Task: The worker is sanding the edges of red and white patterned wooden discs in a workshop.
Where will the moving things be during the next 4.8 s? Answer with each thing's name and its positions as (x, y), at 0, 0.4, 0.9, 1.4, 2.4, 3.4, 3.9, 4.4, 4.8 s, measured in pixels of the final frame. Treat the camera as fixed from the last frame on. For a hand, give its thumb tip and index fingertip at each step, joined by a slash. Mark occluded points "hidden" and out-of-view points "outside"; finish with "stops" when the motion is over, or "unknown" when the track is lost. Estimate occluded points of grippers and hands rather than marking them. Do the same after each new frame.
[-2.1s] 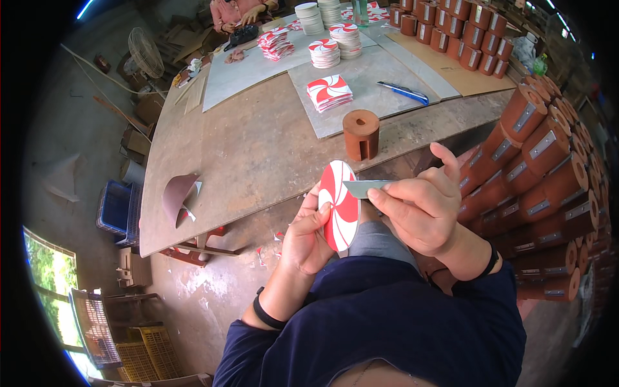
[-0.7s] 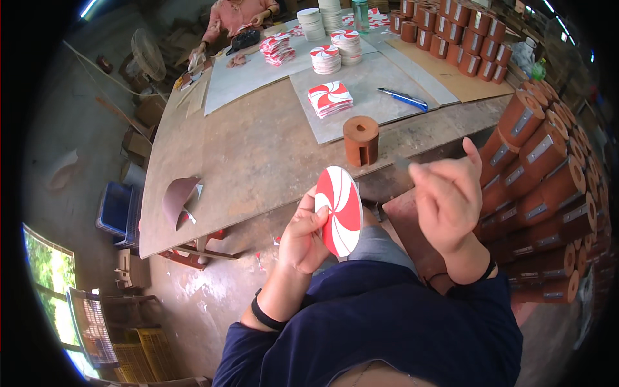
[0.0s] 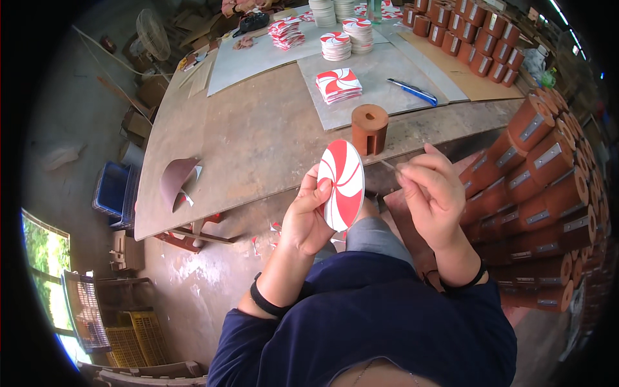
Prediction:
red and white swirl disc: (341, 185) (343, 186) (327, 172) (330, 172) (334, 180) (335, 184) (337, 187) (334, 196) (301, 171)
flat metal blade: (391, 167) (389, 165) (386, 141) (358, 184) (362, 186) (365, 188) (372, 188) (375, 133) (375, 113)
left hand: (326, 185)/(330, 158) (326, 184)/(337, 164) (315, 175)/(322, 160) (316, 182)/(327, 164) (320, 189)/(328, 163) (321, 194)/(331, 163) (326, 195)/(334, 164) (322, 200)/(321, 167) (292, 176)/(294, 166)
right hand: (405, 176)/(404, 168) (396, 173)/(396, 165) (401, 163)/(403, 154) (376, 193)/(368, 188) (381, 199)/(374, 190) (385, 200)/(379, 194) (393, 195)/(389, 188) (417, 136)/(417, 121) (372, 106)/(373, 100)

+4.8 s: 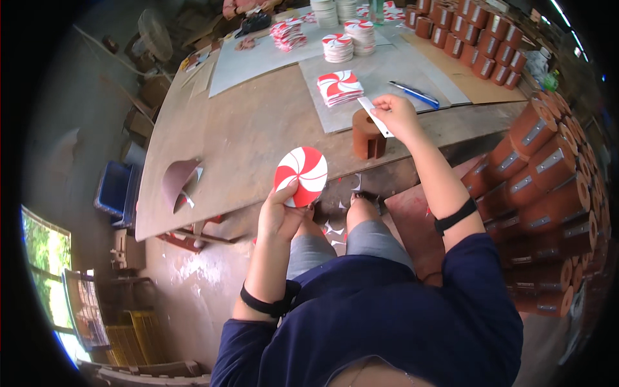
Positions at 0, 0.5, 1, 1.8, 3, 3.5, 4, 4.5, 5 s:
red and white swirl disc: (301, 176) (308, 175) (320, 177) (269, 179) (294, 182) (259, 178) (269, 180) (278, 182) (310, 193)
flat metal blade: (375, 117) (361, 112) (370, 118) stops
left hand: (292, 180)/(294, 171) (298, 178)/(301, 169) (312, 183)/(312, 170) (264, 180)/(265, 174) (290, 177)/(296, 175) (260, 166)/(265, 157) (254, 166)/(257, 162) (276, 173)/(282, 171) (307, 187)/(310, 187)
right hand: (372, 111)/(373, 104) (365, 111)/(364, 107) (332, 196)/(339, 154) (376, 223)/(373, 223) (351, 236)/(351, 236) (368, 215)/(369, 215) (376, 214)/(376, 215) (346, 224)/(350, 224) (368, 237)/(372, 237)

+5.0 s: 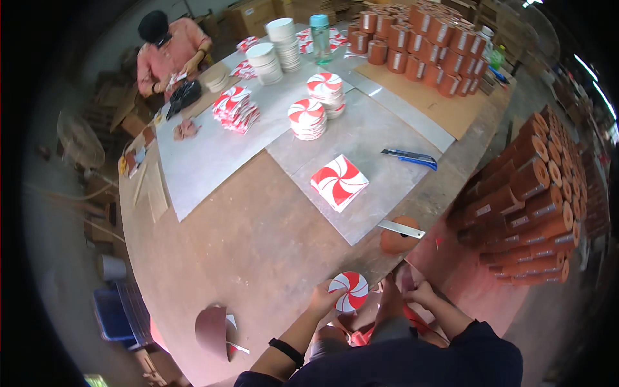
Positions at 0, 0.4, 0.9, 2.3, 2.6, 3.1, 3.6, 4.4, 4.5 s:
red and white swirl disc: (349, 291) (356, 297) (381, 308) (405, 337) (402, 329) (404, 332) (419, 339) (424, 347) (424, 348)
folded piece of sandpaper: (407, 280) (397, 291) (425, 290) (454, 345) (445, 356) (442, 353) (457, 315) (453, 349) (450, 339)
left hand: (345, 288)/(344, 284) (350, 298)/(350, 288) (383, 312)/(371, 297) (400, 345)/(400, 324) (397, 338)/(395, 318) (399, 340)/(399, 321) (414, 345)/(415, 323) (422, 352)/(416, 330) (422, 352)/(417, 330)
right hand: (403, 294)/(405, 292) (404, 310)/(398, 305) (412, 310)/(407, 292) (445, 350)/(449, 355) (439, 358)/(439, 361) (441, 353)/(439, 355) (456, 320)/(451, 321) (453, 343)/(449, 349) (452, 340)/(449, 344)

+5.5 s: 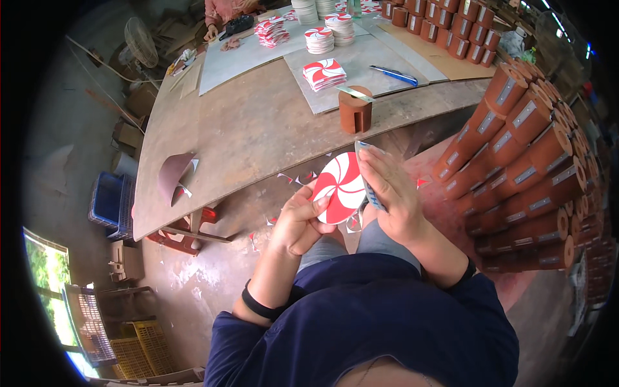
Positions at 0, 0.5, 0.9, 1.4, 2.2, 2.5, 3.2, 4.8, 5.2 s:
red and white swirl disc: (339, 188) (331, 178) (341, 187) (346, 196) (338, 195) (338, 197) (345, 216) (344, 201) (344, 205)
folded piece of sandpaper: (368, 177) (385, 160) (374, 194) (385, 160) (377, 198) (374, 204) (377, 178) (389, 179) (370, 214)
left hand: (326, 201)/(330, 177) (327, 186)/(331, 176) (334, 202)/(341, 176) (338, 203)/(337, 162) (330, 203)/(325, 159) (331, 205)/(330, 170) (335, 207)/(338, 178) (336, 198)/(334, 179) (336, 200)/(339, 182)
right hand: (371, 191)/(363, 162) (381, 182)/(378, 149) (375, 204)/(360, 184) (386, 184)/(375, 154) (378, 217)/(361, 199) (380, 212)/(365, 192) (386, 194)/(368, 172) (390, 198)/(381, 169) (373, 219)/(360, 196)

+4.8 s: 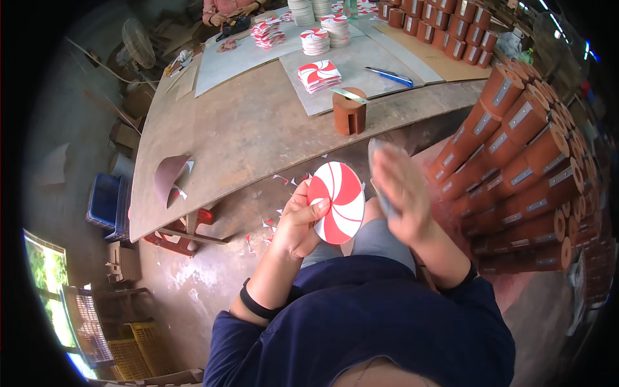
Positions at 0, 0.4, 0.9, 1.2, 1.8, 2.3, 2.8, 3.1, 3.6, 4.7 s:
red and white swirl disc: (337, 202) (336, 206) (332, 213) (330, 212) (337, 235) (340, 203) (334, 196) (338, 209) (339, 211) (336, 225)
folded piece of sandpaper: (381, 180) (362, 215) (378, 175) (382, 173) (369, 177) (366, 180) (363, 201) (361, 214) (380, 171) (370, 219)
left hand: (328, 199)/(326, 180) (328, 202)/(331, 183) (324, 205)/(321, 184) (321, 206)/(318, 181) (325, 226)/(333, 192) (330, 204)/(332, 181) (327, 199)/(331, 176) (330, 205)/(331, 181) (326, 203)/(332, 176) (328, 216)/(334, 188)
right hand: (382, 200)/(372, 170) (365, 221)/(351, 197) (377, 199)/(364, 174) (378, 192)/(369, 170) (373, 207)/(358, 186) (366, 197)/(362, 166) (367, 206)/(353, 183) (371, 216)/(357, 191) (380, 192)/(368, 166) (374, 222)/(356, 201)

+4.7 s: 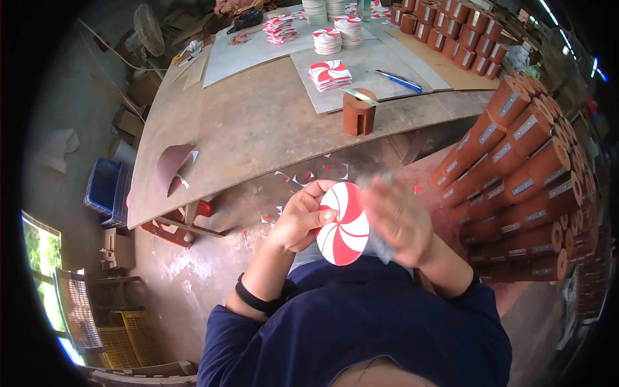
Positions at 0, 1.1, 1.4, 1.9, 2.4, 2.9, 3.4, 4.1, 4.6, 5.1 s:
red and white swirl disc: (342, 223) (344, 227) (362, 220) (355, 195) (340, 186) (346, 198) (348, 209) (344, 195) (339, 175) (344, 176)
folded piece of sandpaper: (378, 219) (396, 169) (406, 171) (411, 152) (378, 184) (393, 177) (386, 168) (400, 155) (415, 161) (401, 168)
left hand: (336, 214)/(343, 187) (336, 212)/(336, 186) (356, 219)/(356, 193) (355, 205)/(353, 185) (335, 197)/(336, 171) (338, 208)/(335, 174) (340, 216)/(334, 178) (339, 211)/(335, 175) (335, 186)/(324, 157) (342, 186)/(327, 159)
right hand: (381, 223)/(366, 201) (402, 188)/(390, 159) (401, 185)/(403, 150) (408, 158)/(413, 126) (386, 191)/(373, 167) (389, 193)/(386, 163) (388, 188)/(378, 165) (405, 171)/(394, 141) (412, 174)/(408, 138) (390, 180)/(394, 149)

